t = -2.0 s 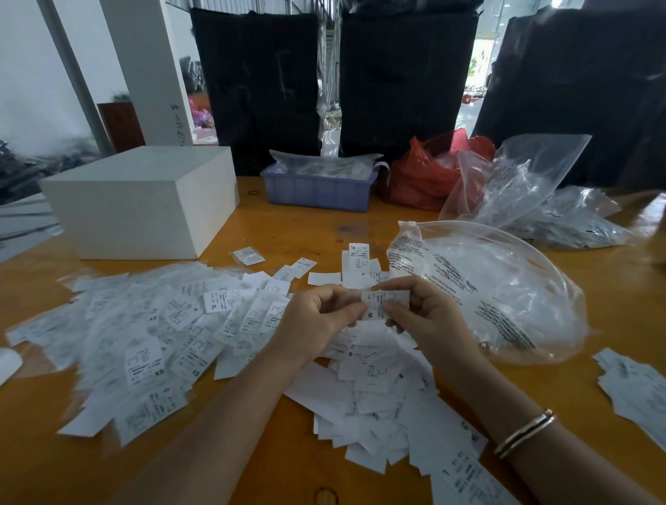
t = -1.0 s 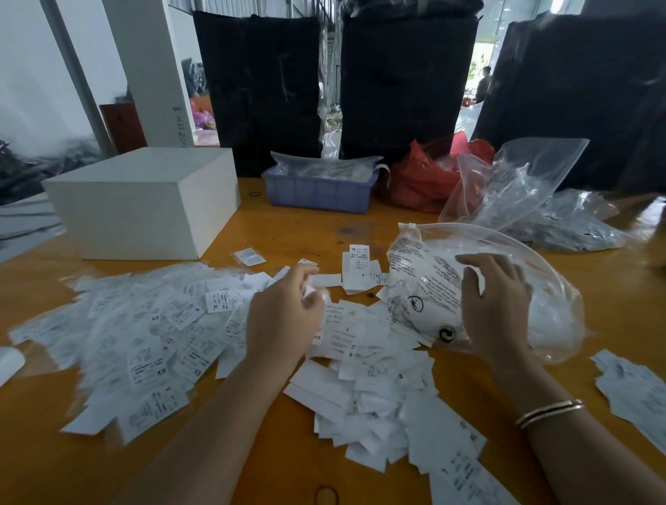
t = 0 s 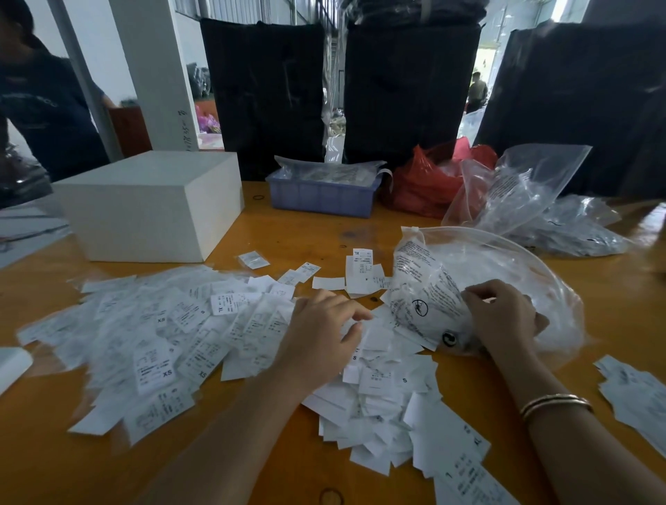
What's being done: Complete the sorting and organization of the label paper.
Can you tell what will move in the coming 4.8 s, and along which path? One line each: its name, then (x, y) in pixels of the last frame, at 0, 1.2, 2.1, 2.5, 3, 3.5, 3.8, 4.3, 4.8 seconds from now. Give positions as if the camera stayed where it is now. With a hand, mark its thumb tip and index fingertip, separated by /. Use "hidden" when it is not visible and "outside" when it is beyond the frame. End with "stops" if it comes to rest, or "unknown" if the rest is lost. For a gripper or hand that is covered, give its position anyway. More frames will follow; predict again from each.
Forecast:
small clear plastic sleeve: hidden (373, 306) (333, 285) (339, 285) (344, 289) (351, 294) (356, 295) (358, 298) (361, 298)
white printed paper label: hidden hidden hidden hidden (382, 292) (384, 292) (389, 289) (402, 280) (399, 283)
left hand: (361, 315)/(371, 309) (373, 308)/(376, 276) (328, 282)/(338, 274) (343, 284)/(338, 289) (348, 293)/(346, 276) (359, 306)/(360, 283) (360, 306)/(360, 284) (359, 297)/(361, 293) (354, 291)/(365, 293)
right hand: (468, 287)/(468, 290) (388, 312)/(384, 301) (341, 341)/(348, 318) (359, 332)/(347, 294) (399, 300)/(400, 294) (396, 295)/(401, 289) (399, 294)/(404, 288) (410, 287)/(416, 283) (408, 290)/(415, 285)

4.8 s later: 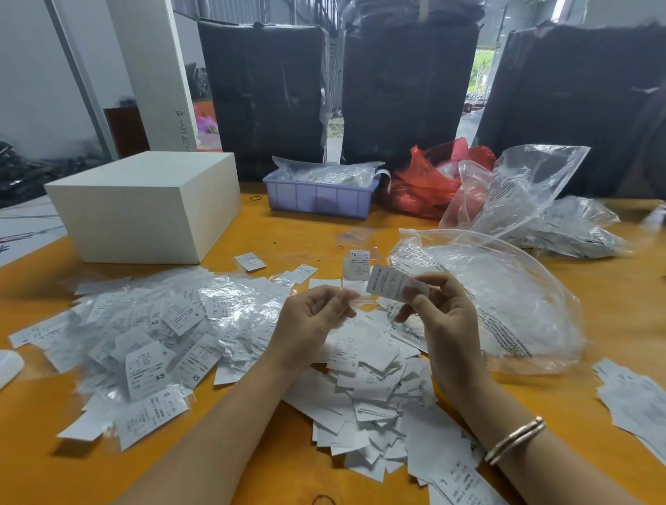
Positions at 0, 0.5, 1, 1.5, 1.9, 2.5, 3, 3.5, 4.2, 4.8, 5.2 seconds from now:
small clear plastic sleeve: (357, 300) (359, 306) (360, 314) (324, 307) hidden hidden hidden hidden hidden hidden hidden
white printed paper label: (395, 284) (378, 307) (361, 314) (324, 307) hidden hidden hidden hidden hidden hidden hidden
small clear plastic sleeve: hidden hidden hidden hidden hidden hidden (476, 283) (368, 315) (343, 291) (353, 291) (351, 292)
white printed paper label: hidden hidden hidden hidden hidden hidden hidden hidden hidden (374, 314) (395, 292)
left hand: (350, 293)/(361, 295) (353, 298)/(354, 294) (357, 309)/(355, 296) (331, 293)/(333, 282) (292, 298)/(291, 276) (331, 308)/(338, 300) (324, 298)/(332, 292) (381, 324)/(376, 315) (340, 290)/(341, 292) (346, 295)/(341, 285) (346, 297)/(344, 287)
right hand: (405, 292)/(412, 287) (392, 309)/(385, 300) (384, 304)/(384, 298) (414, 286)/(406, 270) (469, 303)/(463, 305) (463, 302)/(460, 306) (480, 281)/(483, 277) (382, 304)/(380, 300) (340, 344)/(347, 318) (386, 299)/(390, 301) (417, 282)/(409, 282)

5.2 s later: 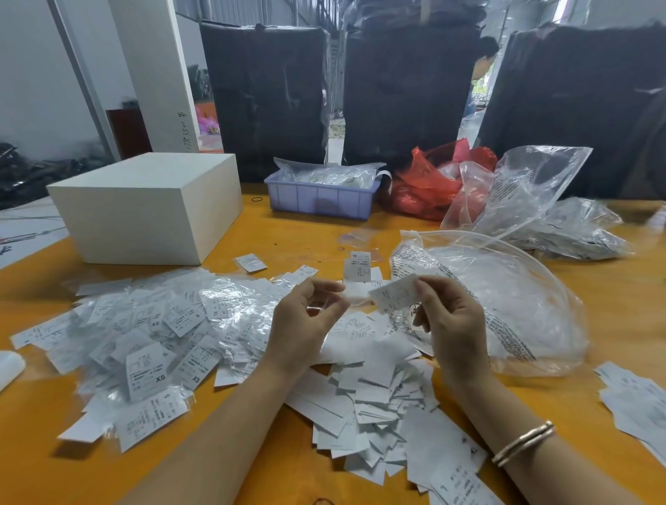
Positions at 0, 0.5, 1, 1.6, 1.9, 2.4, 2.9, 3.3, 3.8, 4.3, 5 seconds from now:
small clear plastic sleeve: (352, 294) (352, 295) (353, 298) (357, 319) (336, 302) hidden hidden hidden hidden hidden hidden
white printed paper label: (395, 294) (389, 290) (385, 293) (357, 319) (336, 302) hidden hidden hidden hidden hidden hidden
small clear plastic sleeve: hidden hidden hidden hidden hidden hidden (469, 295) (422, 294) (360, 293) (333, 290) (338, 290)
left hand: (347, 299)/(344, 289) (348, 302)/(346, 292) (349, 301)/(347, 291) (359, 305)/(365, 304) (337, 295)/(339, 288) (288, 299)/(295, 289) (314, 300)/(320, 295) (350, 306)/(351, 293) (350, 297)/(351, 302) (325, 279)/(333, 286) (330, 281)/(337, 286)
right hand: (418, 284)/(410, 284) (418, 287)/(414, 284) (415, 291)/(412, 286) (372, 315)/(366, 308) (407, 285)/(400, 270) (470, 303)/(466, 304) (473, 287)/(477, 288) (418, 292)/(426, 287) (386, 305)/(383, 291) (352, 349)/(353, 320) (389, 310)/(381, 299)

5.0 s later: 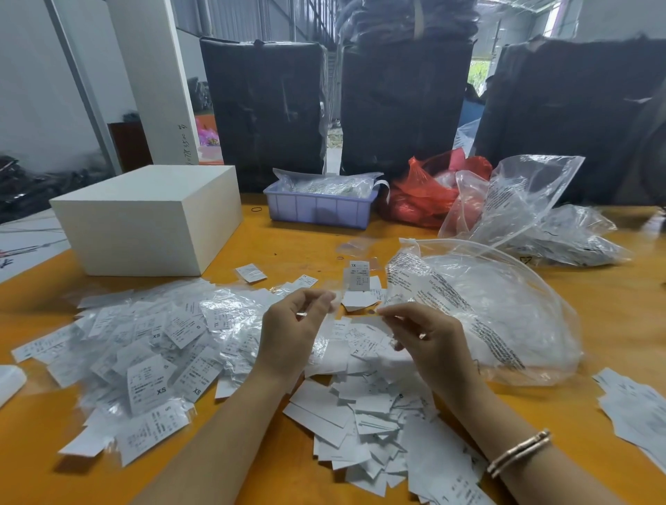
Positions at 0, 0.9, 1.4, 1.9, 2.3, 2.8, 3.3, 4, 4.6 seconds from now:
small clear plastic sleeve: (337, 300) (356, 315) (361, 315) (364, 315) (365, 315) (360, 314) (359, 313) (361, 312) (346, 333)
white printed paper label: hidden (391, 296) (403, 290) (395, 296) (395, 295) (391, 300) (390, 300) (381, 308) (346, 333)
left hand: (329, 292)/(336, 296) (356, 320)/(359, 319) (361, 318)/(364, 318) (361, 316)/(373, 323) (362, 321)/(372, 326) (362, 322)/(356, 328) (360, 322)/(352, 325) (355, 316)/(354, 320) (352, 313)/(355, 316)
right hand: (388, 320)/(380, 309) (403, 300)/(407, 302) (412, 295)/(412, 292) (405, 300)/(405, 296) (406, 300)/(404, 296) (399, 304)/(401, 300) (401, 305)/(405, 302) (392, 311)/(397, 307) (362, 333)/(344, 306)

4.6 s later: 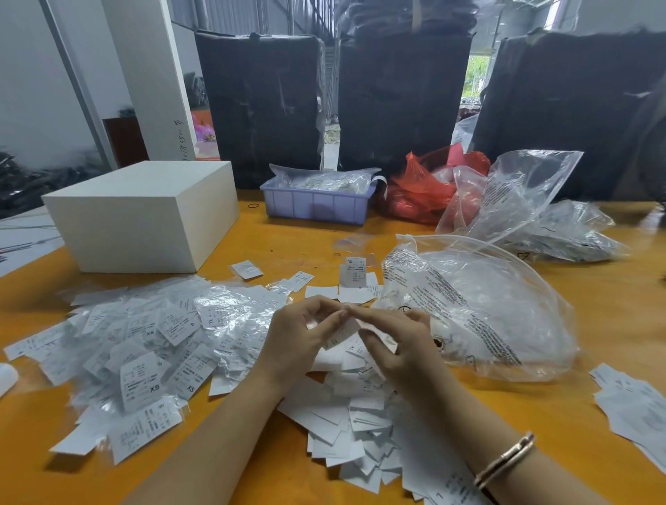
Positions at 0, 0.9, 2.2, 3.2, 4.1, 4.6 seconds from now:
small clear plastic sleeve: hidden (454, 304) (337, 298) (358, 310) (363, 313) (361, 314)
white printed paper label: hidden hidden (361, 346) (393, 302) (394, 304) (387, 310)
left hand: (348, 309)/(351, 312) (312, 308)/(316, 288) (326, 291)/(333, 288) (357, 316)/(356, 308) (359, 316)/(370, 312) (359, 315)/(367, 318)
right hand: (358, 329)/(340, 302) (457, 300)/(459, 300) (361, 337)/(366, 338) (387, 302)/(389, 273) (389, 304)/(388, 283) (383, 310)/(381, 288)

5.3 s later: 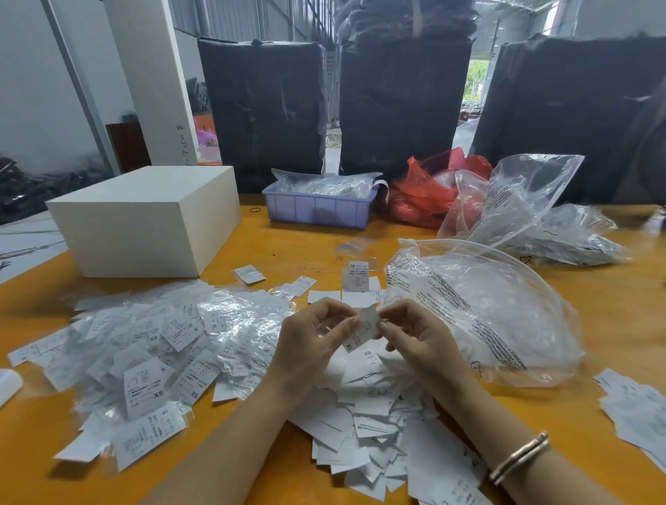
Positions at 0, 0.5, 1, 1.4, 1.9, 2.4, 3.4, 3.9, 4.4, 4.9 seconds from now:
small clear plastic sleeve: (360, 326) (342, 333) (281, 306) hidden hidden hidden hidden hidden hidden hidden
white printed paper label: (361, 326) (342, 333) (281, 306) hidden hidden hidden hidden hidden hidden hidden
small clear plastic sleeve: hidden hidden hidden (461, 311) (374, 314) (349, 304) (351, 303) (362, 315) stops
white printed paper label: hidden hidden hidden hidden hidden hidden (406, 296) (393, 300) (397, 301) (404, 299)
left hand: (358, 321)/(357, 314) (354, 317)/(353, 314) (285, 302)/(286, 290) (312, 310)/(316, 298) (373, 328)/(375, 309) (341, 305)/(338, 299) (346, 309)/(343, 304) (363, 325)/(359, 311) stops
right hand: (377, 325)/(373, 319) (367, 339)/(343, 326) (468, 313)/(471, 306) (467, 305)/(465, 305) (377, 326)/(385, 300) (353, 341)/(361, 332) (398, 304)/(402, 292) (385, 309)/(375, 301) (388, 307)/(381, 295) (389, 305)/(385, 292)

